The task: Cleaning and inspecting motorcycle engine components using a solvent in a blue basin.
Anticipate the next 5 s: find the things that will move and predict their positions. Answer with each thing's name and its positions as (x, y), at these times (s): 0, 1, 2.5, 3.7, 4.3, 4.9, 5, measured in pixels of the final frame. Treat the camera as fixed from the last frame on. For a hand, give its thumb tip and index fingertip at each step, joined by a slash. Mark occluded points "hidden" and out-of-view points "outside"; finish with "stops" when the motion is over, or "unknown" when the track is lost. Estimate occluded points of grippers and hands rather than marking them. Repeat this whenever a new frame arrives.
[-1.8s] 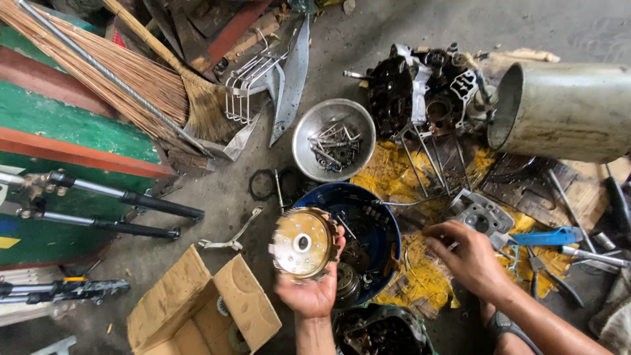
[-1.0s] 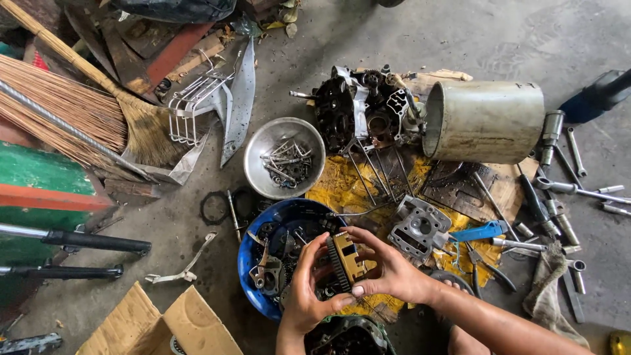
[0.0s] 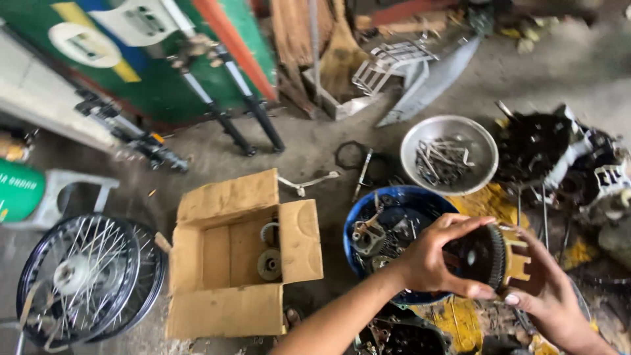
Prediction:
clutch basket with ring gear: (495, 258) (408, 251) (254, 264) (274, 266) stops
left hand: (481, 299)/(480, 226) (400, 285)/(400, 220) (259, 259)/(253, 247) (347, 235)/(348, 229) (388, 247)/(380, 217) (369, 246)/(371, 222) (370, 240)/(374, 218)
right hand: (509, 297)/(514, 233) (414, 292)/(416, 217) (466, 245)/(471, 236) (464, 289)/(466, 275) (490, 270)/(500, 265) outside outside

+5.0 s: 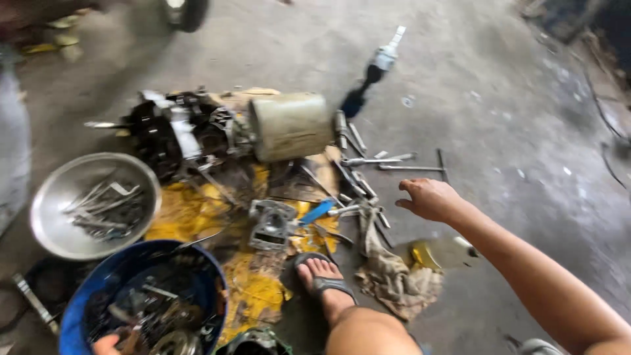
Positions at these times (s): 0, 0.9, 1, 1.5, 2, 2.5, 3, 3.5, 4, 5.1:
aluminium engine plate with round bore: hidden (142, 325) (134, 324) (115, 348) (162, 334) (182, 338) (172, 337) (161, 319) (187, 323) (181, 318)
translucent plastic solvent bottle: (444, 253) (347, 223) (338, 220) (294, 206) (222, 243) (216, 274) (230, 256) (234, 265) (215, 290) (231, 254)
left hand: (158, 329)/(138, 310) (147, 339)/(130, 324) (142, 338)/(122, 325) outside/(113, 330) (145, 346)/(160, 320) (174, 345)/(178, 320) (167, 347)/(173, 313) (155, 341)/(165, 303) (160, 318)/(187, 300) (186, 321)/(180, 308)
right hand: (396, 204)/(403, 190) (323, 268)/(331, 256) (327, 279)/(322, 262) (298, 224)/(306, 221) (232, 271)/(233, 236) (212, 309)/(196, 274) (236, 288)/(225, 262) (243, 302)/(231, 276) (211, 327)/(185, 295) (230, 289)/(220, 263)

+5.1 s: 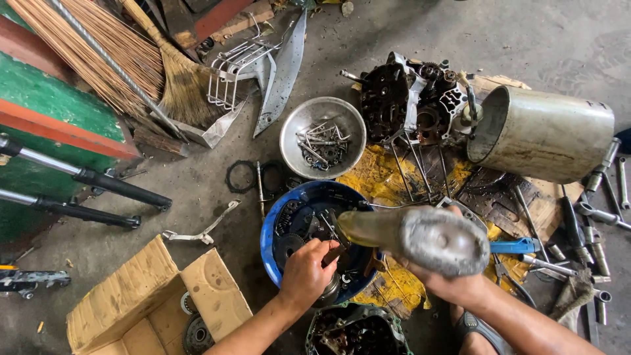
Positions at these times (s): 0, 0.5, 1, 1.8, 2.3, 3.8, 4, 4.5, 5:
aluminium engine plate with round bore: (333, 253) (329, 243) (331, 242) (335, 239) (317, 248) (314, 262) (313, 259) (317, 268) (311, 266)
translucent plastic solvent bottle: (419, 237) (412, 244) (383, 269) (397, 266) (437, 254) (438, 270) (434, 300) (437, 288) (432, 280)
left hand: (337, 259)/(336, 246) (344, 260)/(339, 245) (318, 228)/(340, 237) (311, 224)/(335, 231) (312, 238)/(322, 237) (321, 253)/(323, 257) (326, 253)/(326, 258) (325, 257)/(331, 263) (320, 248)/(332, 256)
right hand: (392, 262)/(394, 235) (395, 272)/(393, 246) (381, 295)/(379, 254) (385, 291)/(377, 259) (415, 284)/(417, 252) (411, 293)/(409, 243) (412, 322)/(399, 268) (446, 258)/(401, 246) (400, 296)/(396, 245)

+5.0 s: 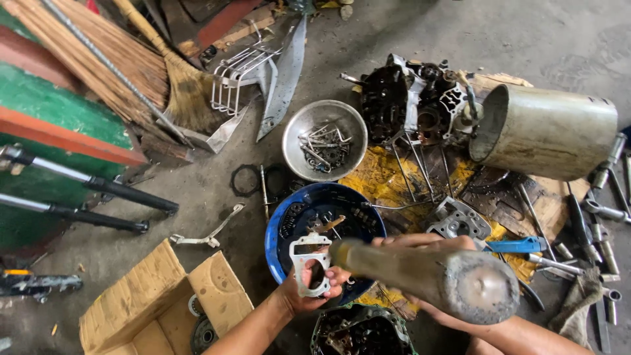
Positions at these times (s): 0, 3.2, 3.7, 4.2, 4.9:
aluminium engine plate with round bore: (312, 266) outside (180, 347) (156, 352) outside
translucent plastic solvent bottle: (429, 276) hidden hidden (521, 187) (446, 251)
flat toothed steel gear: (289, 253) (289, 253) (289, 253) (289, 253) (307, 250)
left hand: (320, 248)/(331, 256) (277, 250)/(276, 247) (225, 292)/(229, 298) (225, 298)/(216, 303) (339, 250)/(320, 239)

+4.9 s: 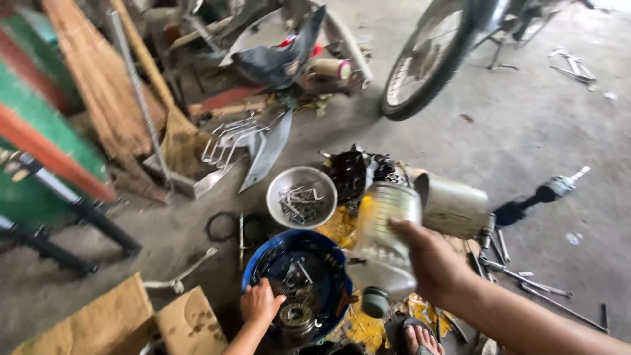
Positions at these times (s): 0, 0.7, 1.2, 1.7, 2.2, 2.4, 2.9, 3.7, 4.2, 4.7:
aluminium engine plate with round bore: (141, 349) (167, 350) stops
translucent plastic solvent bottle: (385, 245) (382, 218) (360, 247) (350, 300) (338, 285) (333, 291) (344, 304) (343, 308) (345, 298) (338, 274)
flat toothed steel gear: (264, 288) (268, 292) (290, 290) (285, 290) (281, 289) (284, 281) (291, 278) (301, 273) (293, 282) (285, 290)
left hand: (283, 297)/(266, 287) (256, 287)/(266, 278) (270, 271)/(292, 258) (279, 275)/(303, 265) (267, 270)/(295, 254) (264, 267)/(291, 249) (278, 273)/(305, 259) (279, 273)/(302, 255) (280, 274)/(308, 263) (270, 274)/(297, 259)
right hand: (396, 219)/(382, 227) (386, 217)/(381, 212) (353, 282)/(357, 242) (342, 317)/(355, 263) (353, 308)/(348, 260) (350, 316)/(344, 270) (336, 326)/(344, 269) (336, 330)/(343, 275) (335, 327)/(344, 269) (338, 310)/(329, 274)

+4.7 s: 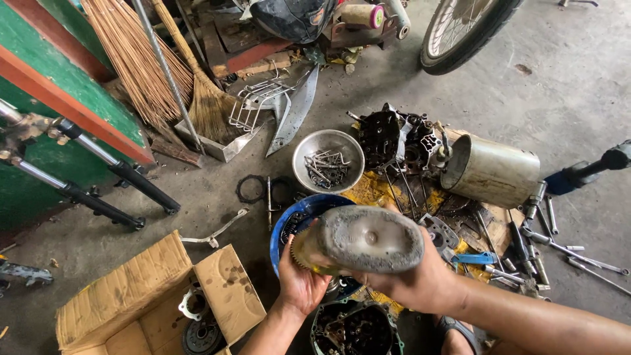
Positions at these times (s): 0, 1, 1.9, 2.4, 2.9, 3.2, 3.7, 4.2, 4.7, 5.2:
translucent plastic solvent bottle: (360, 241) (374, 244) (375, 248) (359, 254) (353, 239) (364, 214) (357, 238) (347, 237) (365, 221) (363, 227)
flat toothed steel gear: (308, 252) (321, 259) (316, 264) (313, 261) (311, 258) (317, 253) (318, 256) (320, 258) (321, 260) (304, 242)
left hand: (293, 237)/(320, 222) (295, 233)/(332, 228) (300, 240)/(326, 232) (302, 236)/(326, 222) (292, 238)/(318, 227) (289, 236)/(321, 226) (353, 274)/(325, 227) (348, 273)/(330, 229) (293, 235)/(337, 240) (282, 239)/(312, 231)
right hand: (358, 276)/(350, 240) (366, 269)/(355, 245) (362, 277)/(354, 245) (364, 286)/(362, 240) (362, 268)/(368, 219) (354, 253)/(359, 202) (364, 265)/(368, 221) (359, 271)/(365, 231) (357, 257)/(359, 209) (364, 259)/(360, 222)

